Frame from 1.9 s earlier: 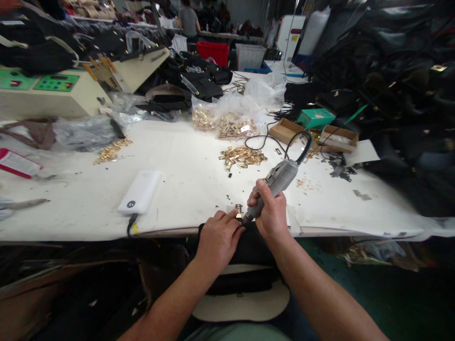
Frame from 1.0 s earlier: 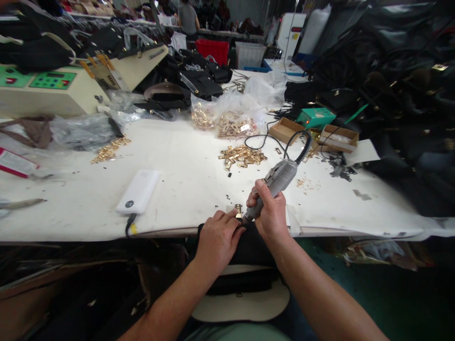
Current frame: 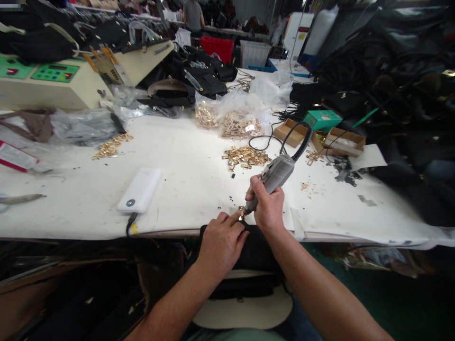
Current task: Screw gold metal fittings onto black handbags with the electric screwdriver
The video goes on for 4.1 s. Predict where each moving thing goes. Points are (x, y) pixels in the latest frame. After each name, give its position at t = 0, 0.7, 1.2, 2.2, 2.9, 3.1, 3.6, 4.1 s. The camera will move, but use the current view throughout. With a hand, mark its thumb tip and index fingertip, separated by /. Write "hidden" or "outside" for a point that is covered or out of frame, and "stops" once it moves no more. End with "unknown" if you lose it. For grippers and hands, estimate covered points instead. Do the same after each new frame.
gray electric screwdriver: (272, 181) (283, 182) (280, 185) (283, 187) (282, 186) (282, 187) (286, 183) (270, 182)
right hand: (254, 178)/(252, 183) (264, 180)/(262, 185) (260, 185)/(259, 192) (265, 183)/(263, 190) (263, 185)/(262, 190) (261, 186)/(261, 192) (266, 181)/(264, 185) (252, 180)/(251, 185)

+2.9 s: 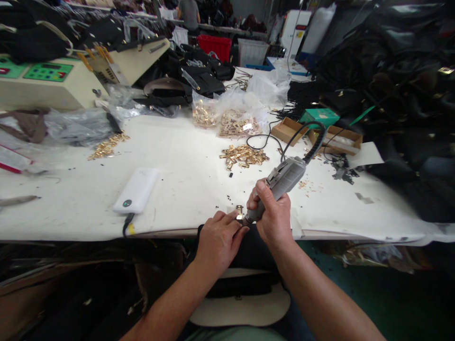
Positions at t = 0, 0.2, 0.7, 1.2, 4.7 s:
gray electric screwdriver: (279, 185) (278, 185) (282, 182) (267, 181) (257, 195)
left hand: (245, 229)/(243, 229) (244, 229)/(242, 229) (245, 230)/(243, 229) (242, 229)/(242, 229) (235, 213)/(228, 221)
right hand: (259, 184)/(259, 188) (257, 185)/(257, 190) (262, 179)/(260, 184) (248, 179)/(248, 184) (274, 195)/(272, 196)

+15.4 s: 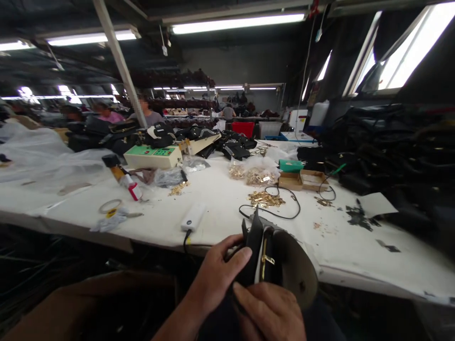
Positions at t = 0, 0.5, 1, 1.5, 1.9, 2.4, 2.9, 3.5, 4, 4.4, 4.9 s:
black handbag with cream-lined flap: (267, 260) (249, 270) (256, 288) (253, 309) (253, 307) (259, 269) (259, 258) (262, 257) (271, 269) (266, 273) (261, 267)
gold metal fitting: hidden hidden hidden hidden hidden hidden hidden hidden (268, 210) (269, 216) (265, 220)
left hand: (250, 249)/(251, 239) (239, 232)/(246, 239) (245, 255)/(260, 248) (248, 272)/(256, 270) (252, 268)/(258, 259) (252, 244)/(261, 246) (249, 234)/(255, 236) (257, 239)/(260, 240) (264, 237)/(255, 248) (269, 239)/(261, 250) (260, 221)/(263, 220)
right hand: (237, 310)/(227, 296) (258, 229)/(250, 226) (258, 255)/(245, 240) (256, 274)/(248, 260) (264, 281)/(258, 267) (328, 275)/(327, 274) (275, 208)/(273, 209) (264, 204)/(263, 204) (273, 212)/(270, 213) (274, 216)/(272, 215) (266, 223)/(265, 219)

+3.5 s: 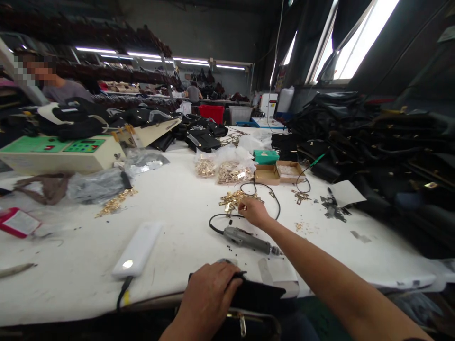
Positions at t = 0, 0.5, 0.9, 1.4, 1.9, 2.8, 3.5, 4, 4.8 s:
black handbag with cream-lined flap: (245, 311) outside outside (245, 337) (244, 337) (247, 340) outside outside outside
gold metal fitting: hidden (251, 243) (251, 248) (245, 250) (247, 248) (246, 254) (247, 258) (238, 260) (239, 262)
left hand: (236, 280)/(240, 277) (247, 284)/(234, 305) (253, 281)/(243, 300) (238, 251)/(242, 245) (242, 256)/(243, 244) (244, 254)/(247, 250) (243, 253)/(247, 257) (235, 281)/(237, 270) (237, 278)/(238, 279)
right hand: (241, 212)/(240, 212) (258, 244)/(255, 247) (260, 249)/(255, 243) (248, 256)/(246, 246) (251, 247)/(249, 245) (251, 253)/(242, 250) (251, 254)/(245, 247) (243, 260)/(235, 257) (245, 256)/(238, 252)

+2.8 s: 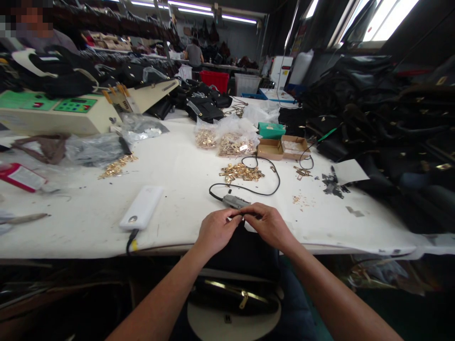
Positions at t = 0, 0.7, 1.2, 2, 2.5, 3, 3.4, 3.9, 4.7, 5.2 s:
black handbag with cream-lined flap: (237, 280) (238, 285) (234, 288) (234, 287) (234, 284) (231, 281) (232, 282) (233, 284) (233, 283) (230, 287)
gold metal fitting: (242, 217) (242, 221) (233, 223) stops
left hand: (239, 217)/(243, 215) (239, 217)/(242, 220) (230, 238)/(233, 230) (232, 236)/(233, 238) (233, 235)/(233, 236) (233, 235)/(233, 235) (232, 236)/(234, 237) stops
right hand: (246, 216)/(238, 213) (246, 217)/(241, 212) (239, 223)/(231, 220) (241, 220)/(234, 216) (241, 228)/(234, 216) (242, 228)/(233, 217) (241, 227)/(234, 220) (237, 226)/(234, 222) (241, 229)/(234, 223) (240, 222)/(236, 220)

